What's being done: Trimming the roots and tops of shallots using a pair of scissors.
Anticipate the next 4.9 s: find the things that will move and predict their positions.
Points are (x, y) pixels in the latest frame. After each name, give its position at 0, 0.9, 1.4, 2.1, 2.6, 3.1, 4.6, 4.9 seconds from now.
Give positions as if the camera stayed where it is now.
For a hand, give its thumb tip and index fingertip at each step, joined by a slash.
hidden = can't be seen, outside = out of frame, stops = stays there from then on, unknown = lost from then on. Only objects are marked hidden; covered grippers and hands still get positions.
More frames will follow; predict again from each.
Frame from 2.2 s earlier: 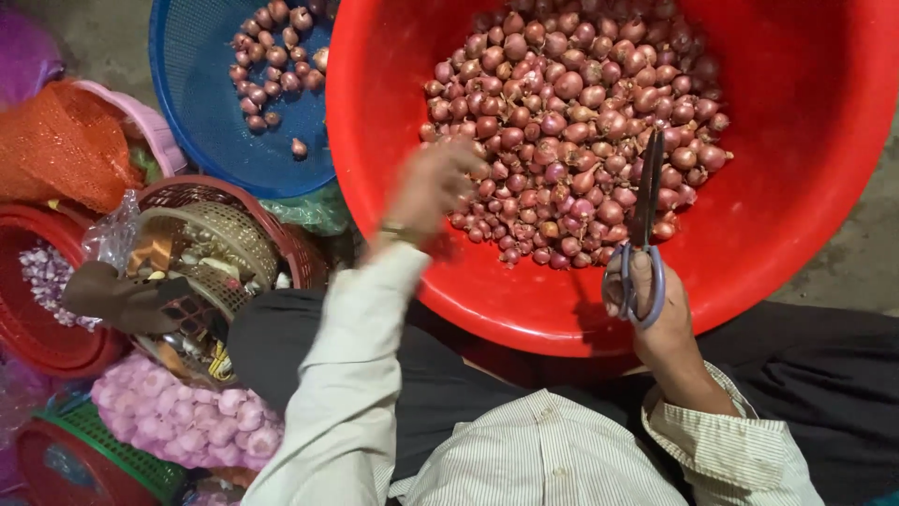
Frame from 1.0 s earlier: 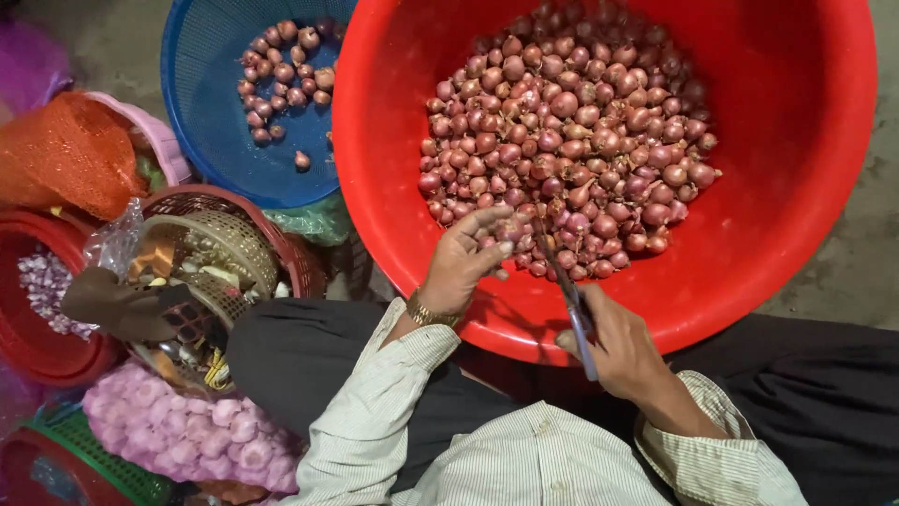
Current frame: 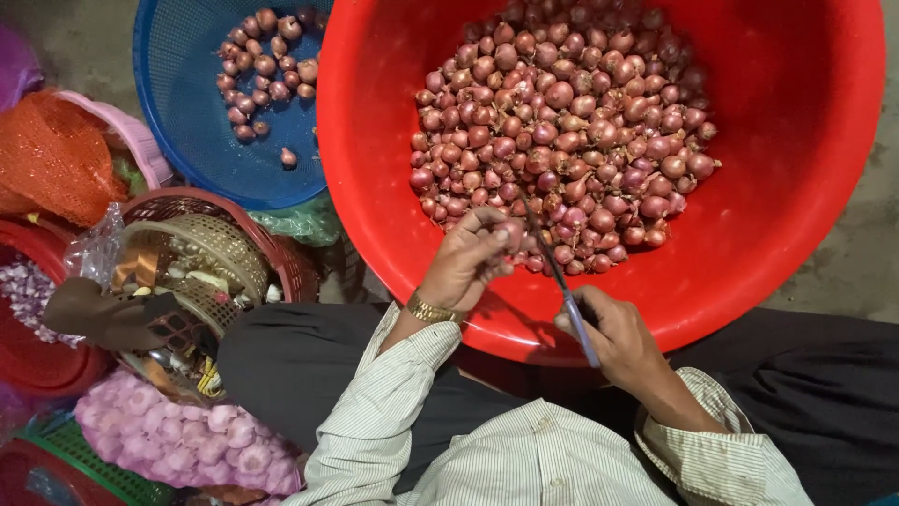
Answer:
scissors with lavender handles: (565, 291) (560, 280) (579, 275) (568, 286) (555, 291) (562, 293) (565, 289) (630, 255)
small red shallot: (508, 236) (516, 249) (424, 168) (304, 162) stops
small red shallot: hidden hidden hidden (486, 217) (510, 240) (515, 237) (492, 241) (299, 132)
left hand: (507, 230)/(506, 213) (526, 244)/(515, 229) (410, 164)/(423, 163) (474, 212)/(488, 190) (511, 249)/(507, 224) (514, 243)/(510, 219) (501, 238)/(500, 233) (306, 120)/(297, 119)
right hand: (558, 319)/(569, 319) (538, 325)/(576, 293) (570, 309)/(581, 311) (562, 332)/(568, 305) (533, 342)/(562, 306) (558, 323)/(566, 329) (560, 324)/(574, 312) (608, 275)/(607, 301)

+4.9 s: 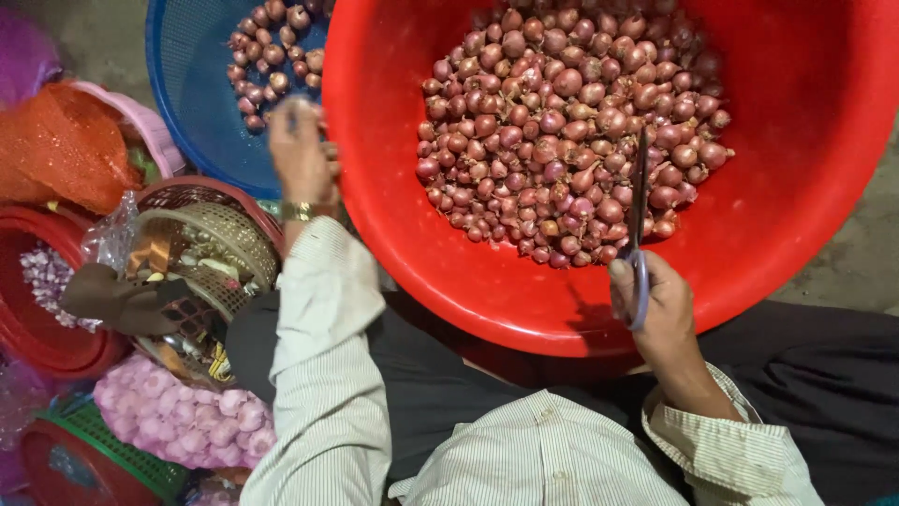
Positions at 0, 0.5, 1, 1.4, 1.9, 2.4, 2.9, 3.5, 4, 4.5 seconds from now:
scissors with lavender handles: (635, 242) (643, 239) (600, 261) (556, 273) (580, 269) (562, 270) (577, 264) (630, 243) (622, 255) (561, 270)
small red shallot: (298, 115) (304, 124) (310, 133) (315, 140) stops
orange-brown shallot: hidden hidden (542, 209) (511, 232) (508, 209) (516, 232) (456, 176) hidden hidden hidden
pink-purple shallot: hidden hidden hidden hidden hidden hidden hidden hidden (539, 222) (518, 209)
left hand: (307, 105)/(298, 104) (557, 238)/(554, 237) (544, 226)/(557, 180) (516, 252)/(520, 217) (509, 219)/(508, 191) (526, 240)/(510, 220) (440, 172)/(464, 180) (540, 249)/(535, 243) (544, 243)/(550, 230) (513, 223)/(514, 182)
right hand: (612, 263)/(611, 289) (624, 257)/(623, 281) (588, 294)/(591, 297) (547, 320)/(580, 283) (562, 314)/(579, 292) (543, 314)/(569, 289) (571, 287)/(571, 312) (623, 257)/(606, 287) (587, 283)/(595, 294) (539, 321)/(578, 289)

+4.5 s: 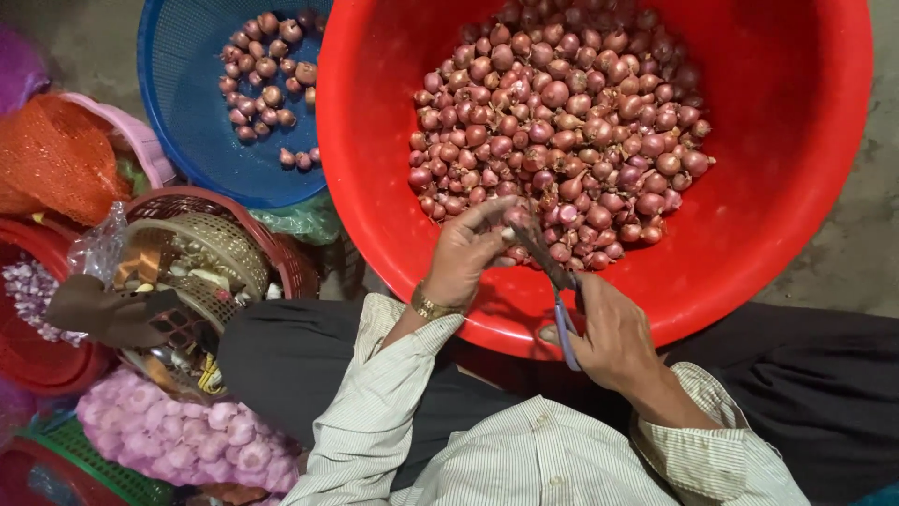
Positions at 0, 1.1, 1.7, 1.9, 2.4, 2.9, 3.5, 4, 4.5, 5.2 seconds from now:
scissors with lavender handles: (558, 278) (567, 281) (562, 273) (565, 280) (558, 271) (572, 272) (560, 274) (559, 277) (583, 266) (695, 235)
pink-purple shallot: (514, 218) (526, 242) (515, 240) (523, 229) (511, 234) (511, 228) (511, 232) (513, 232) (288, 129) hidden
left hand: (510, 232)/(510, 192) (523, 244)/(521, 213) (519, 239)/(510, 224) (521, 234)/(511, 219) (521, 235)/(506, 214) (510, 222)/(514, 215) (523, 245)/(511, 209) (522, 242)/(508, 215) (285, 127)/(290, 126) (597, 319)/(598, 314)
right hand: (537, 329)/(575, 297) (553, 311)/(569, 301) (538, 320)/(579, 285) (551, 314)/(577, 301) (548, 313)/(580, 285) (555, 308)/(576, 298) (542, 316)/(580, 291) (558, 319)/(578, 301) (570, 300)/(585, 310) (655, 249)/(654, 264)

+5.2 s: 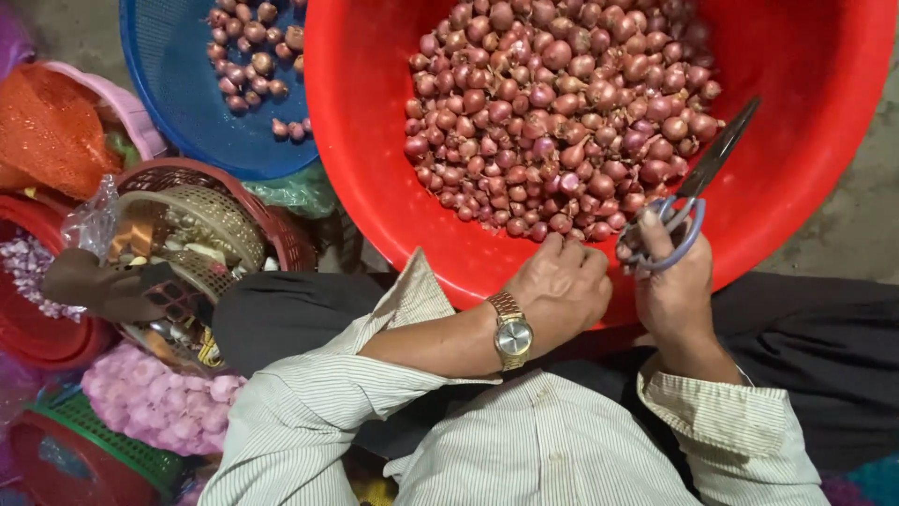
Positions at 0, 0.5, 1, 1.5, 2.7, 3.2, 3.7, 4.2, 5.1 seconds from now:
scissors with lavender handles: (688, 193) (714, 189) (761, 187) (619, 218) (554, 247) (560, 244) (587, 251) (555, 245) (659, 215)
pale pink shallot: hidden hidden hidden (545, 189) (502, 200) (491, 191) (378, 135) (513, 199) (301, 106)
left hand: (587, 284)/(589, 279) (611, 298)/(602, 296) (566, 234)/(568, 222) (548, 193)/(557, 160) (511, 207)/(502, 181) (476, 190)/(486, 172) (365, 133)/(373, 121) (515, 218)/(497, 184) (287, 106)/(297, 111)
right hand: (646, 209)/(646, 225) (674, 207)/(667, 214) (719, 201)/(709, 206) (609, 244)/(601, 256) (543, 285)/(569, 270) (545, 294)/(565, 267) (565, 290)/(579, 260) (528, 308)/(564, 254) (657, 222)/(621, 256)

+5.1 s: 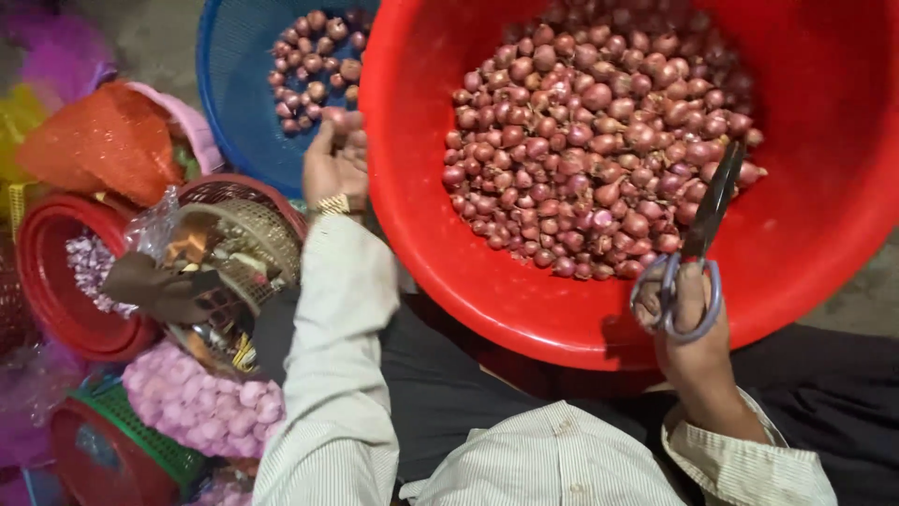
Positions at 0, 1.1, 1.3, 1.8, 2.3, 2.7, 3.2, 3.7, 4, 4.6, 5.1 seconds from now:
scissors with lavender handles: (692, 250) (635, 259) (597, 280) (578, 278) (594, 275) (575, 280) (575, 270) (580, 276) (574, 278) (649, 253) (654, 250)
purple shallot: hidden (571, 210) (536, 211) (537, 237) (514, 218) (506, 210) (543, 225) (552, 233) (539, 228) (342, 102) hidden
left hand: (329, 122)/(337, 127) (573, 230)/(588, 191) (534, 226)/(538, 183) (537, 242)/(532, 219) (509, 211)/(521, 189) (491, 200)/(515, 206) (540, 231)/(539, 204) (560, 243)/(545, 215) (539, 228)/(539, 220) (461, 169)/(464, 156) (531, 226)/(529, 220)
right hand: (691, 258)/(651, 289) (624, 287)/(614, 295) (577, 332)/(598, 294) (562, 320)/(592, 305) (578, 308)/(591, 300) (557, 325)/(586, 302) (547, 318)/(592, 284) (564, 306)/(579, 311) (563, 306)/(578, 317) (640, 264)/(617, 291) (637, 263)/(625, 288)

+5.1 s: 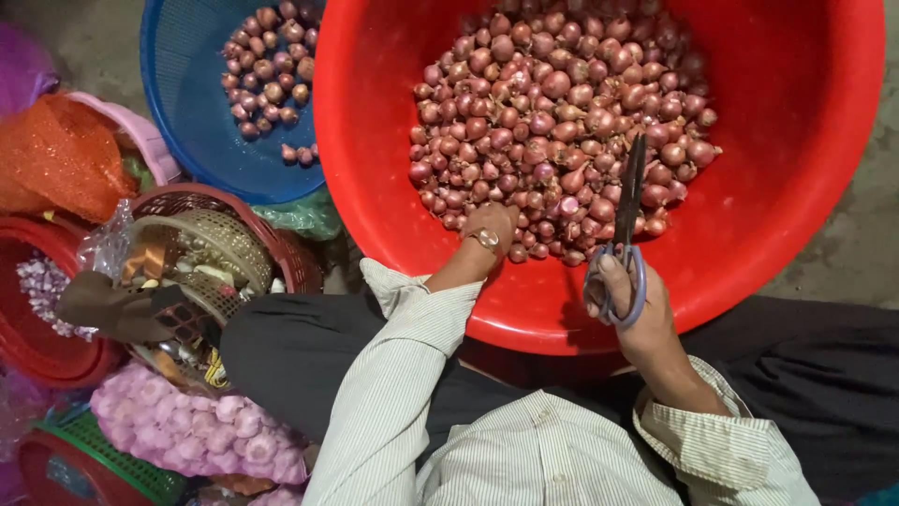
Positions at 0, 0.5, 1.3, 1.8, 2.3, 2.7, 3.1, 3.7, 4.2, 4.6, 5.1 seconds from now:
scissors with lavender handles: (622, 240) (607, 243) (580, 260) (547, 274) (562, 278) (549, 274) (549, 275) (644, 232) (653, 226) (570, 256) (548, 272)
copper-red shallot: hidden hidden (521, 205) (495, 236) (492, 219) (499, 214) (504, 228) hidden hidden hidden hidden
small red shallot: hidden hidden hidden hidden hidden hidden hidden hidden hidden (513, 193) (503, 230)
left hand: (508, 223)/(507, 218) (522, 259)/(525, 247) (527, 226)/(534, 185) (506, 253)/(496, 225) (494, 225)/(489, 194) (494, 224)/(491, 195) (496, 227)/(497, 208) (321, 116)/(329, 105) (545, 211)/(542, 212) (518, 195)/(522, 168) (507, 238)/(508, 210)
right hand: (607, 254)/(597, 280) (585, 267)/(590, 294) (571, 289)/(571, 292) (539, 320)/(569, 300) (552, 310)/(567, 303) (532, 335)/(560, 293) (543, 308)/(548, 314) (645, 239)/(616, 282) (636, 235)/(612, 261) (569, 293)/(566, 297) (537, 319)/(559, 304)

